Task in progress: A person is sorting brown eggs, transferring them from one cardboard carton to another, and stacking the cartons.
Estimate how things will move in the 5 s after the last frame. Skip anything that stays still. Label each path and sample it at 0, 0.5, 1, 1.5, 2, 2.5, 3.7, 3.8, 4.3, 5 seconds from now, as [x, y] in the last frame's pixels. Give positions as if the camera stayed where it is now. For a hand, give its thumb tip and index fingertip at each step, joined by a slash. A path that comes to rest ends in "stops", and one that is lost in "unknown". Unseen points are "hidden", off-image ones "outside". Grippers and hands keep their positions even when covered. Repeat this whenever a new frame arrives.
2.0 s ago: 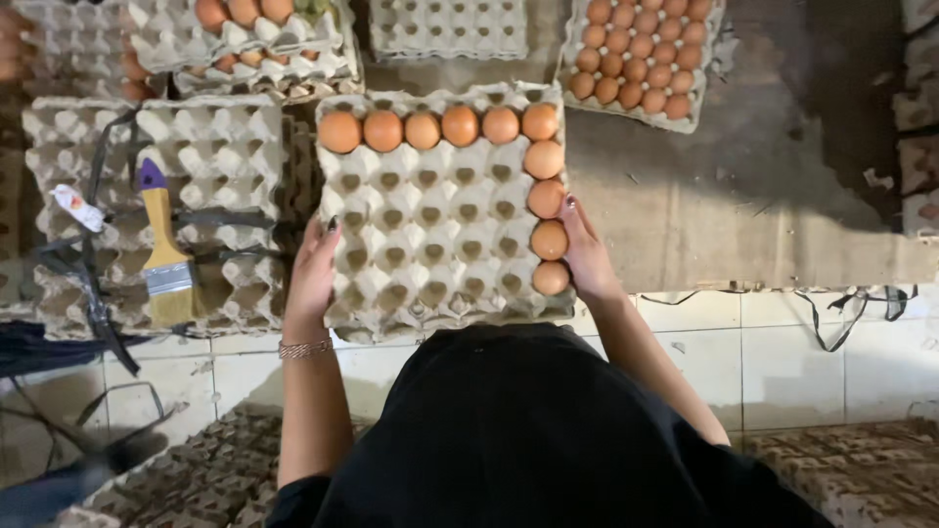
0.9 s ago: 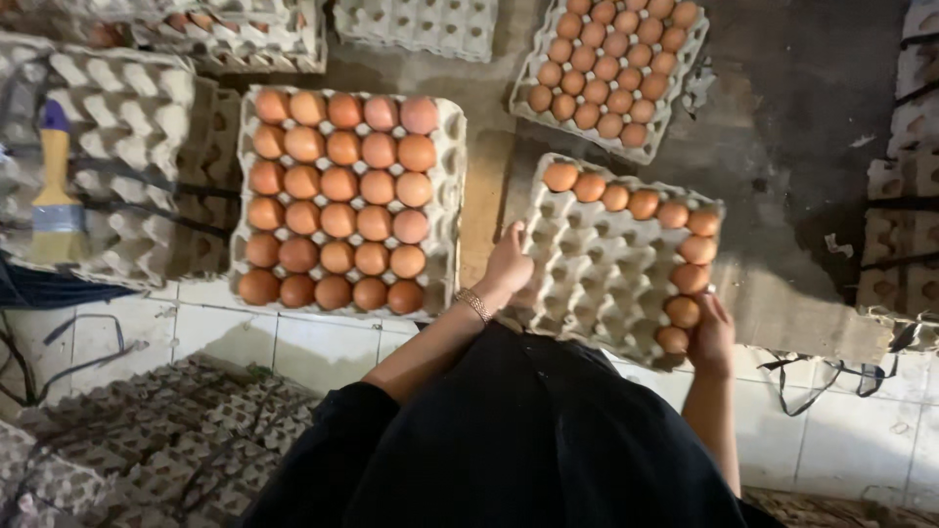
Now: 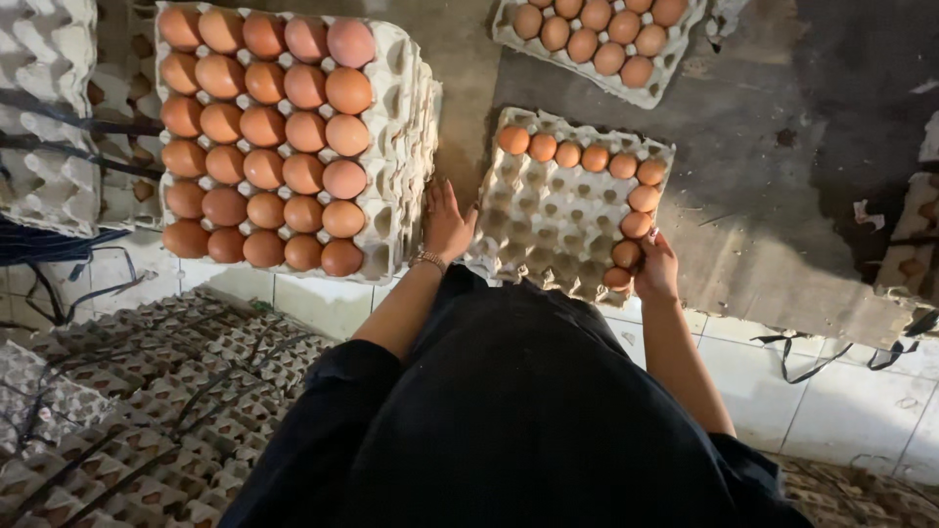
cardboard egg tray: [569, 205] [567, 198] [565, 196] [568, 198] [651, 207] [664, 208] [535, 184] [547, 190] [688, 223] [717, 228]
full tray of brown eggs: [282, 144] [282, 144] [282, 144] [282, 144] [282, 144] [282, 144] [282, 144] [282, 144] [282, 144] [289, 163]
left hand: [481, 211]/[447, 184] [488, 226]/[454, 201] [473, 240]/[457, 202] [507, 286]/[516, 261] [188, 215]/[179, 199] [128, 160]/[107, 139] [162, 148]/[176, 139] [163, 149]/[177, 141] [171, 148]/[178, 141] [161, 148]/[169, 138]
right hand: [653, 229]/[643, 226] [647, 217]/[644, 211] [611, 194]/[666, 171] [614, 218]/[640, 217] [713, 225]/[725, 236] [715, 237]/[730, 244] [585, 208]/[606, 214] [603, 210]/[618, 215] [747, 228]/[768, 234] [667, 165]/[681, 144]

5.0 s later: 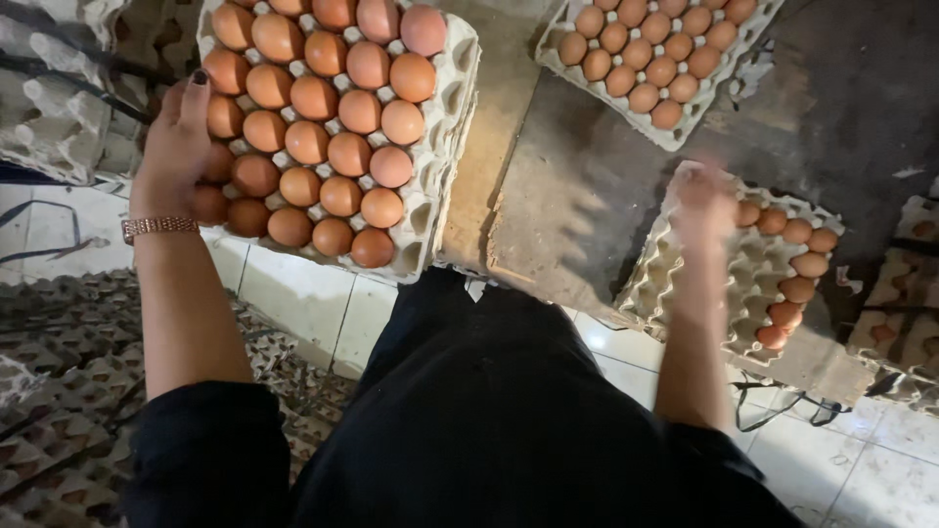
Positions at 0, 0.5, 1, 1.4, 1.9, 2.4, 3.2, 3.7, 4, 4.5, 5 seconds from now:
full tray of brown eggs: [329, 132] [331, 119] [393, 115] [603, 224] [560, 230] [566, 212] [551, 209] [551, 209] [551, 209] hidden hidden
full egg tray with one dark egg: hidden hidden [333, 119] [333, 119] [333, 119] [333, 119] [342, 134] [335, 131] [426, 136] [583, 214] [572, 217]
left hand: [200, 88]/[201, 83] [197, 59]/[235, 62] [245, 105]/[257, 54] [514, 196]/[497, 151] [515, 197]/[498, 193] [527, 190]/[505, 182] [225, 81]/[250, 98] [205, 103]/[240, 94] [325, 123]/[337, 103] [518, 183]/[510, 179] [490, 174]/[484, 181]
right hand: [690, 200]/[704, 182] [445, 160]/[485, 143] [516, 206]/[543, 150] [703, 295]/[714, 265] [627, 263]/[642, 237] [623, 239]/[634, 219] [472, 188]/[479, 170] [451, 182]/[465, 165] [581, 205]/[565, 193] [682, 243]/[671, 245] [651, 239]/[650, 233]

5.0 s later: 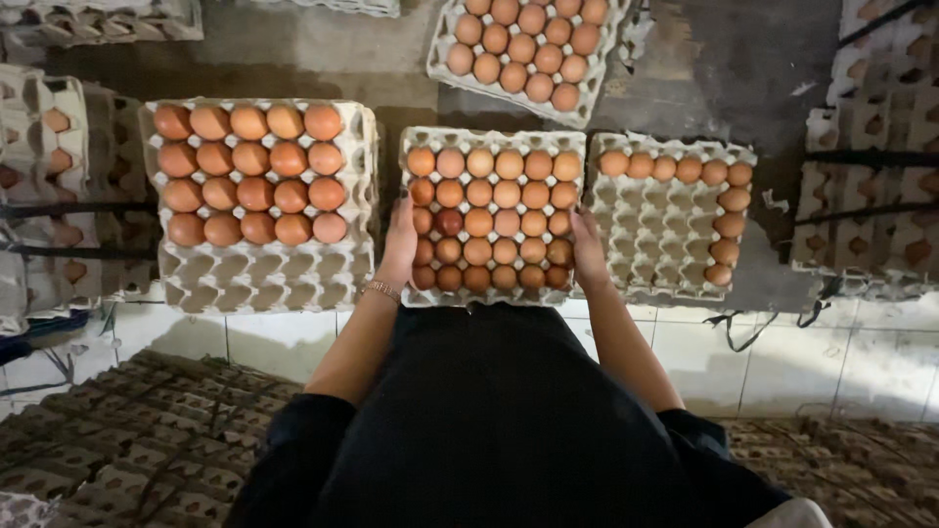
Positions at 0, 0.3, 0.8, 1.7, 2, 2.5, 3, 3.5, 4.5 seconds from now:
full egg tray with one dark egg: [491, 217] [495, 215] [473, 228] [473, 228] hidden hidden hidden hidden hidden
partly filled tray of brown eggs: [258, 202] [258, 202] [256, 203] [305, 208] [449, 220] [496, 215] stops
three brown eggs: [723, 251] [723, 251] [723, 251] [723, 251] [723, 251] [723, 251] [727, 233] [735, 237] [587, 269]
two brown eggs: [627, 164] [627, 164] [627, 164] [627, 164] [627, 164] [627, 164] [627, 164] [628, 165] [550, 233]
left hand: [406, 196]/[408, 200] [411, 186]/[422, 192] [167, 182]/[153, 156] [191, 200]/[194, 175] [364, 210]/[350, 178] [412, 211]/[402, 189] [566, 188]/[565, 165] [635, 192]/[634, 160] [562, 261]/[568, 217]
right hand: [578, 213]/[579, 205] [578, 208]/[585, 204] [360, 223]/[382, 183] [426, 224]/[446, 196] [545, 234]/[562, 209] [564, 239]/[579, 211] [699, 231]/[732, 237] [712, 232]/[743, 235] [554, 285]/[571, 259]

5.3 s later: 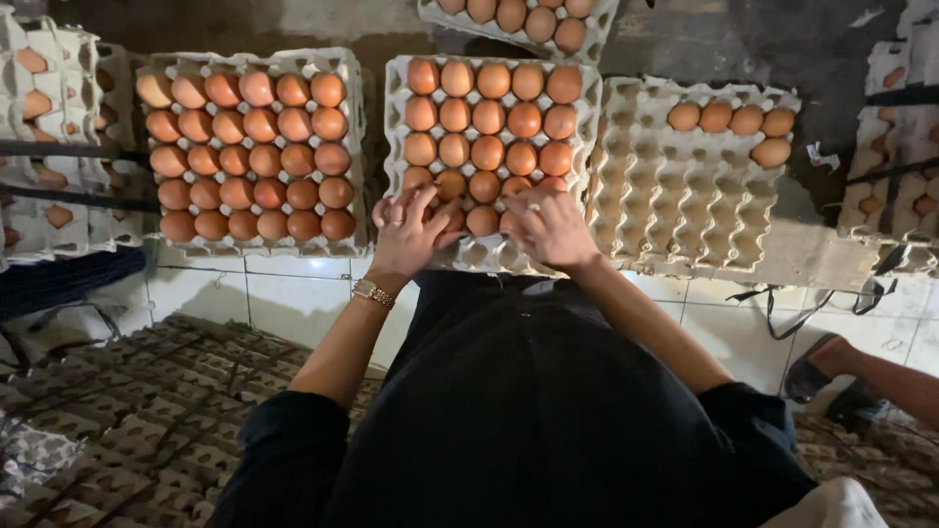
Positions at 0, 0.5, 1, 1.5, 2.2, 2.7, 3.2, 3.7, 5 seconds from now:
two brown eggs: [775, 136] [775, 136] [776, 131] [797, 132] [669, 284] [662, 264] [637, 268] [529, 247] [535, 246]
two brown eggs: [700, 116] [700, 116] [700, 116] [700, 116] [705, 114] [703, 109] [727, 92] [475, 235] [471, 241]
left hand: [465, 241]/[452, 214] [545, 266]/[566, 247] [535, 255]/[544, 242] [592, 215]/[608, 202] [723, 143]/[720, 108] [713, 146]/[728, 115] [742, 128]/[749, 85] [497, 265]/[500, 222] [476, 279]/[479, 251]
right hand: [508, 237]/[521, 219] [673, 190]/[702, 177] [769, 120]/[799, 103] [814, 124]/[803, 137] [704, 286]/[675, 274] [696, 263]/[669, 258] [670, 264]/[649, 257] [510, 264]/[527, 238] [754, 100]/[761, 116]

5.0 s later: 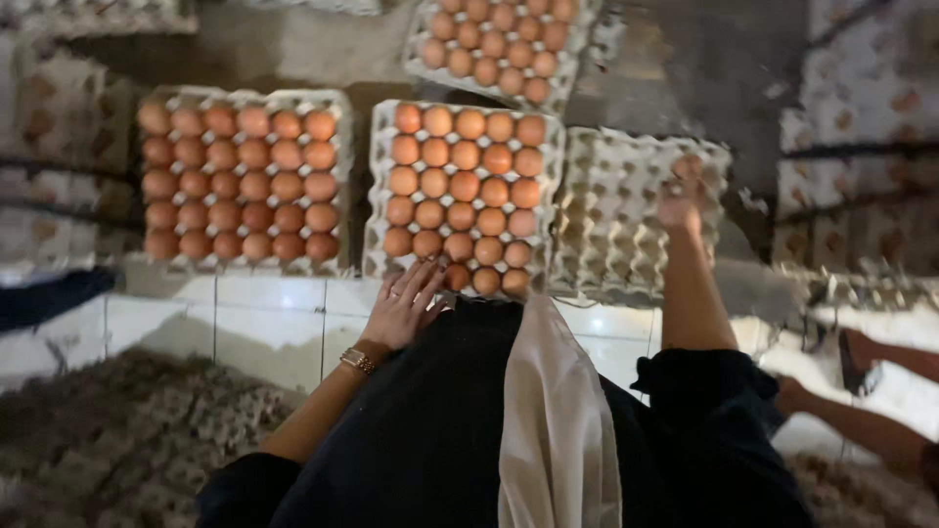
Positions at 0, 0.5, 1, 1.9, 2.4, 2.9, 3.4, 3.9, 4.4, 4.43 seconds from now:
full tray of brown eggs: [242, 179] [242, 179] [242, 179] [286, 172] [273, 175] [255, 181] [412, 183] [477, 204] [465, 197] [465, 197]
single brown egg: [687, 166] [708, 163] [406, 269] [402, 267] [402, 267] [402, 267] hidden hidden hidden hidden
left hand: [447, 310]/[451, 284] [422, 315]/[418, 282] [363, 287]/[357, 276] [199, 178]/[201, 178] [170, 171]/[201, 175] [150, 171]/[180, 176] [311, 218]/[310, 186] [386, 203]/[386, 192] [329, 180]/[327, 172] [306, 179]/[304, 168]
right hand: [689, 168]/[696, 182] [740, 162]/[706, 169] [412, 293]/[414, 267] [249, 405]/[290, 328] [340, 180]/[351, 168] [355, 177]/[354, 181] [528, 212]/[521, 215] [594, 222]/[577, 222] [559, 194]/[578, 180] [541, 193]/[559, 178]

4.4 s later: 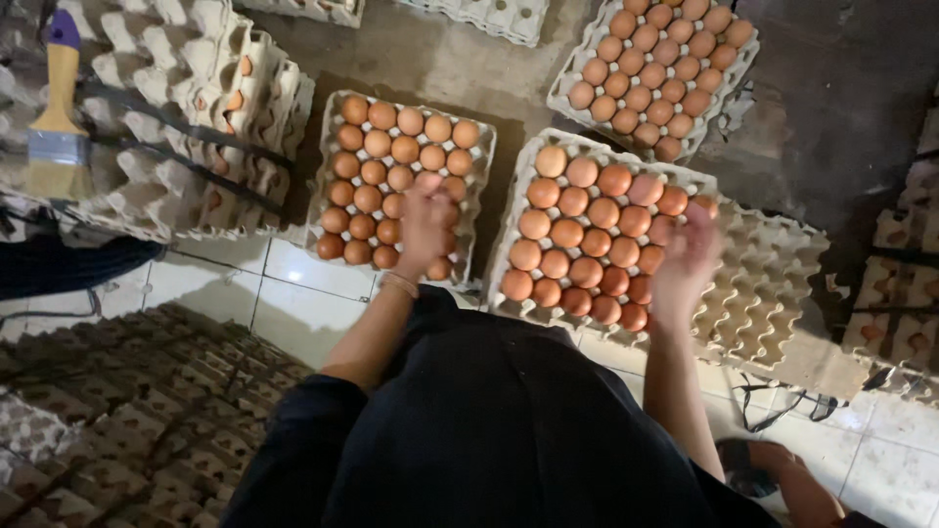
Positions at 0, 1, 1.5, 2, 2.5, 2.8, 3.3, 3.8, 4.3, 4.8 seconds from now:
full tray of brown eggs: [399, 186] [412, 186] [409, 191] [406, 177] [619, 234] [596, 230] [396, 181] [408, 185] [403, 184] [395, 187]
left hand: [443, 190]/[439, 178] [343, 153]/[350, 171] [345, 160]/[347, 164] [318, 143]/[326, 142] [516, 203]/[510, 166] [504, 216]/[508, 180] [336, 168]/[325, 149] [349, 166]/[337, 149] [342, 171]/[333, 179] [319, 152]/[312, 163]
right hand: [677, 244]/[697, 233] [484, 180]/[490, 200] [476, 210]/[487, 208] [507, 218]/[509, 207] [754, 314]/[769, 290] [705, 297]/[705, 283] [501, 225]/[505, 232] [474, 213]/[479, 200] [443, 229]/[462, 209] [615, 248]/[618, 228]

